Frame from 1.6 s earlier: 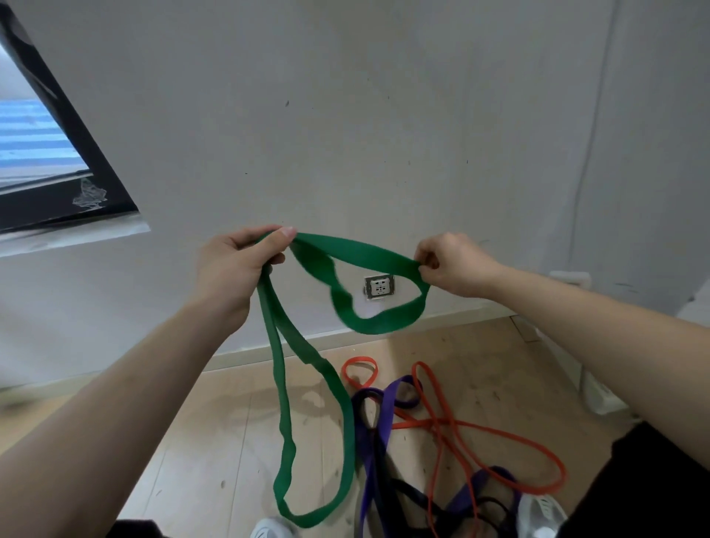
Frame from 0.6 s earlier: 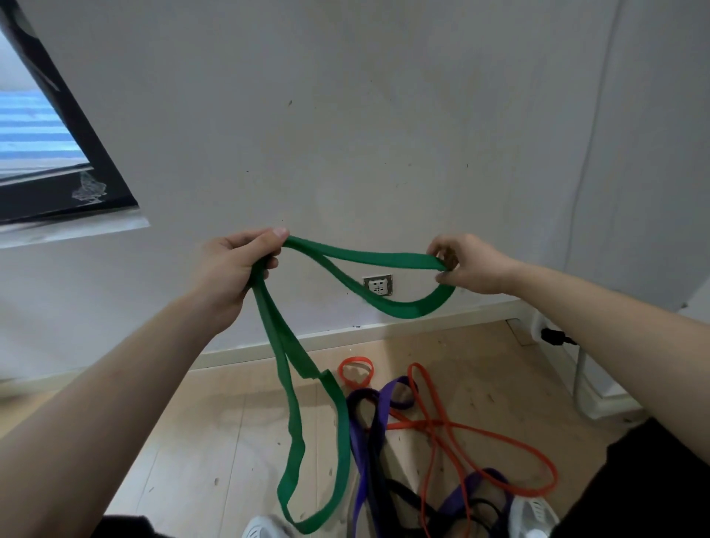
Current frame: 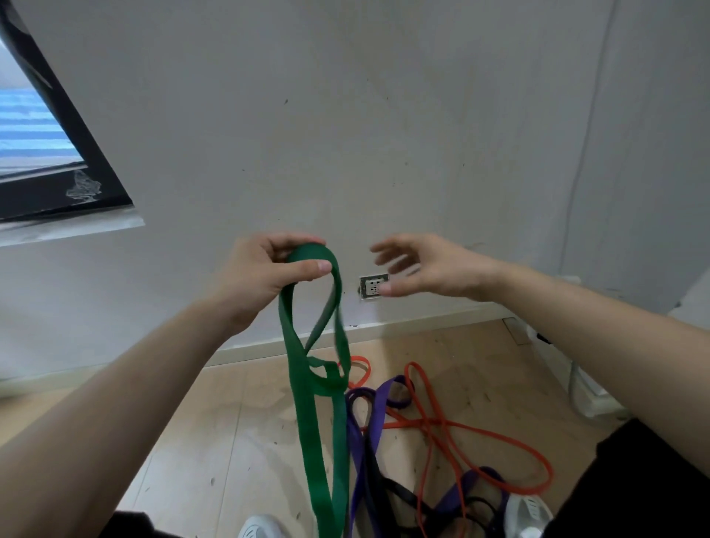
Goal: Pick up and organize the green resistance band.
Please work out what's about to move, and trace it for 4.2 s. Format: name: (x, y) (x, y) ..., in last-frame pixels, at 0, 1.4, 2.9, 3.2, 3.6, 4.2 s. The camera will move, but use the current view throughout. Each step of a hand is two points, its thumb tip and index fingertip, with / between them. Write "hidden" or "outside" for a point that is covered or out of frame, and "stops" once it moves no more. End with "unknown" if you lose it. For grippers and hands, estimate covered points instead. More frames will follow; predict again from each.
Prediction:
green resistance band: (302, 344) (346, 221) (363, 310) (362, 320) (345, 301) (331, 306)
left hand: (327, 268)/(326, 245) (352, 234)/(345, 235) (374, 234)/(369, 216) (370, 227)/(363, 206) (333, 209)/(331, 194) (310, 179)/(303, 167)
right hand: (380, 291)/(370, 250) (420, 289)/(410, 278) (383, 301)/(368, 281) (346, 309)/(337, 291) (354, 292)/(345, 285) (314, 331)/(310, 318)

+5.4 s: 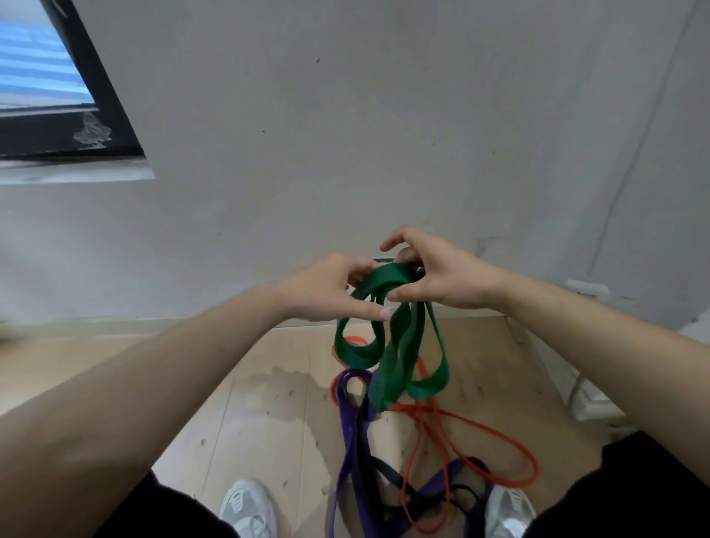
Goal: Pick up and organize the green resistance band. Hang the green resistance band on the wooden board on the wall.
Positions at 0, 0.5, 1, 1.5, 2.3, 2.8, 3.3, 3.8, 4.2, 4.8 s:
green resistance band: (397, 322) (411, 268) (400, 233) (417, 227) outside outside outside outside outside outside
left hand: (392, 312)/(393, 286) (400, 250)/(402, 232) (340, 263)/(346, 253) (403, 226)/(402, 228) outside outside outside outside outside (390, 348)/(402, 341)
right hand: (389, 296)/(384, 253) (404, 313)/(405, 299) (436, 252)/(432, 241) (437, 245)/(427, 231) outside outside outside outside outside (465, 325)/(460, 323)

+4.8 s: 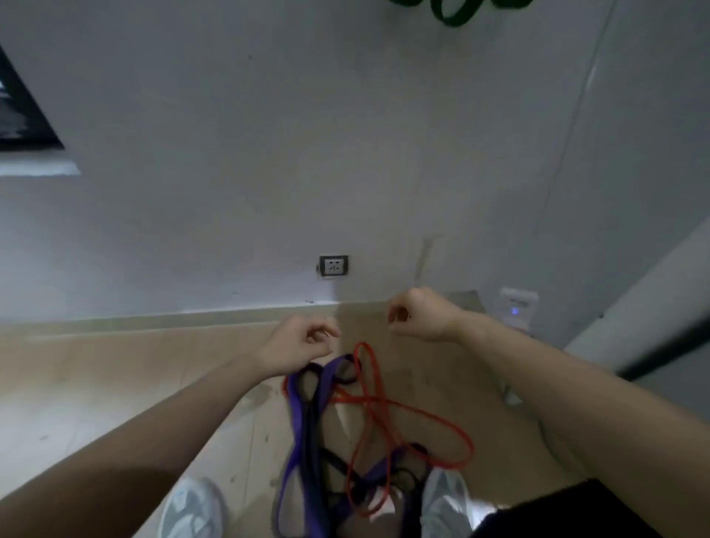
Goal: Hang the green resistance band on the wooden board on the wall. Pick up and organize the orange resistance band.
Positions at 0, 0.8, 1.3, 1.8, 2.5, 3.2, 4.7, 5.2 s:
orange resistance band: (377, 405) (371, 409) (363, 402) (349, 393) (361, 328) (334, 316) (352, 273) (394, 199)
purple resistance band: (307, 449) (313, 510) (310, 497) (293, 434) stops
black resistance band: (324, 457) (318, 488) (325, 484) (323, 451) stops
left hand: (324, 351)/(335, 344) (316, 488)/(300, 459) (263, 471)/(259, 447) (357, 370)/(352, 329) (377, 293)/(370, 261) (309, 215)/(315, 223) (306, 211)/(302, 218) (285, 294)/(285, 295)
right hand: (395, 328)/(392, 326) (386, 506)/(374, 485) (377, 410)/(379, 403) (346, 312)/(354, 316) (387, 193)/(382, 202) (320, 314)/(319, 300) (359, 280)/(358, 276) (409, 196)/(405, 194)

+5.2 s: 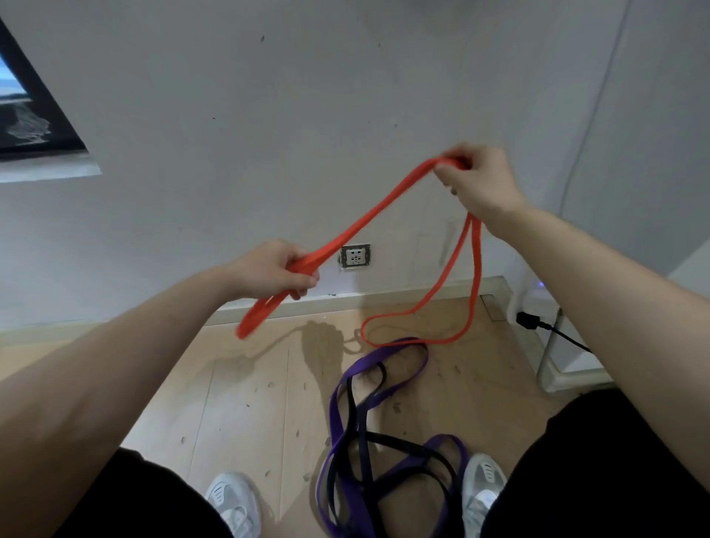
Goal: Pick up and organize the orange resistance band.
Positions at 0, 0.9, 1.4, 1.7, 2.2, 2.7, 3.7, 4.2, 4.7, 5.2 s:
orange resistance band: (427, 169) (387, 297) (406, 285) (421, 271) (418, 278) (412, 283) (376, 295) (335, 311) (338, 298) (388, 287)
left hand: (312, 280)/(312, 280) (319, 295)/(321, 274) (293, 266)/(293, 260) (283, 232)/(290, 234) (278, 218)/(286, 205) (250, 207)/(262, 194) (242, 179)/(260, 173) (278, 162)/(294, 155) (284, 169)/(302, 160) (233, 191)/(243, 184)
right hand: (438, 169)/(434, 167) (368, 248)/(370, 256) (395, 229)/(396, 238) (400, 228)/(402, 238) (396, 236)/(396, 246) (395, 246)/(390, 255) (363, 277)/(358, 295) (354, 296)/(336, 290) (333, 235)/(317, 236) (366, 257)/(362, 260)

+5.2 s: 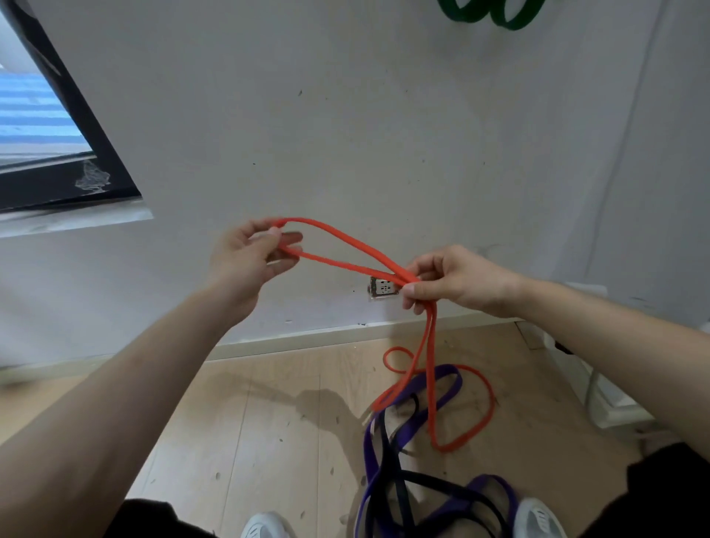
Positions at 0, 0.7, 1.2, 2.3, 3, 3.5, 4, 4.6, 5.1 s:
orange resistance band: (429, 322) (431, 323) (409, 272) (408, 266) (401, 256) (390, 251) (390, 244) (375, 239) (367, 220)
left hand: (277, 232)/(286, 226) (388, 277)/(385, 280) (311, 221)/(321, 231) (340, 226)/(349, 239) (388, 264)/(386, 264) (351, 229)/(358, 234) (378, 256)/(375, 249) (347, 220)/(353, 221) (313, 214)/(322, 216)
right hand: (406, 292)/(401, 295) (395, 295)/(397, 290) (413, 286)/(407, 290) (418, 286)/(413, 282) (414, 262)/(407, 263) (416, 302)/(415, 303) (407, 259)/(404, 257) (403, 282)/(397, 269) (416, 273)/(408, 275)

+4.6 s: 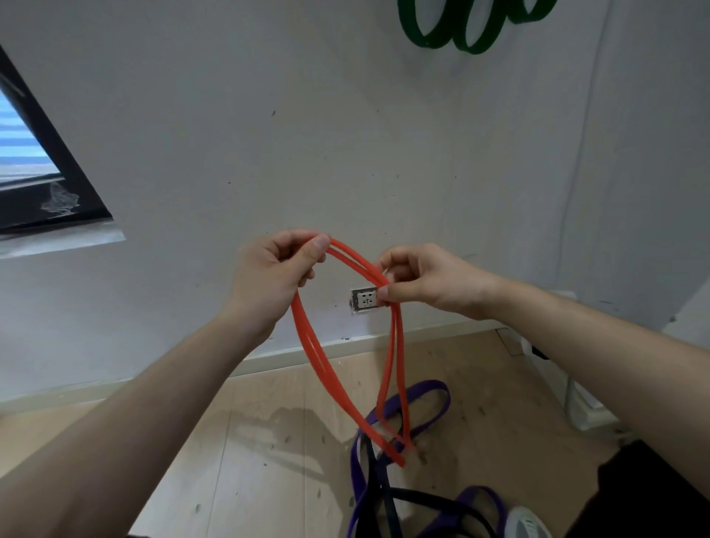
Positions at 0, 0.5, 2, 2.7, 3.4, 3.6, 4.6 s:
orange resistance band: (349, 255) (341, 237) (350, 324) (315, 364) (328, 358) (296, 356) (282, 335)
left hand: (320, 237)/(327, 238) (287, 232)/(296, 234) (344, 243)/(347, 250) (351, 280)/(350, 267) (320, 223)/(328, 224) (289, 203)/(296, 207) (265, 221)/(270, 223)
right hand: (379, 296)/(373, 284) (392, 287)/(384, 289) (382, 295)/(371, 289) (390, 291)/(382, 281) (399, 285)/(383, 297) (375, 326)/(376, 300) (407, 244)/(403, 249)

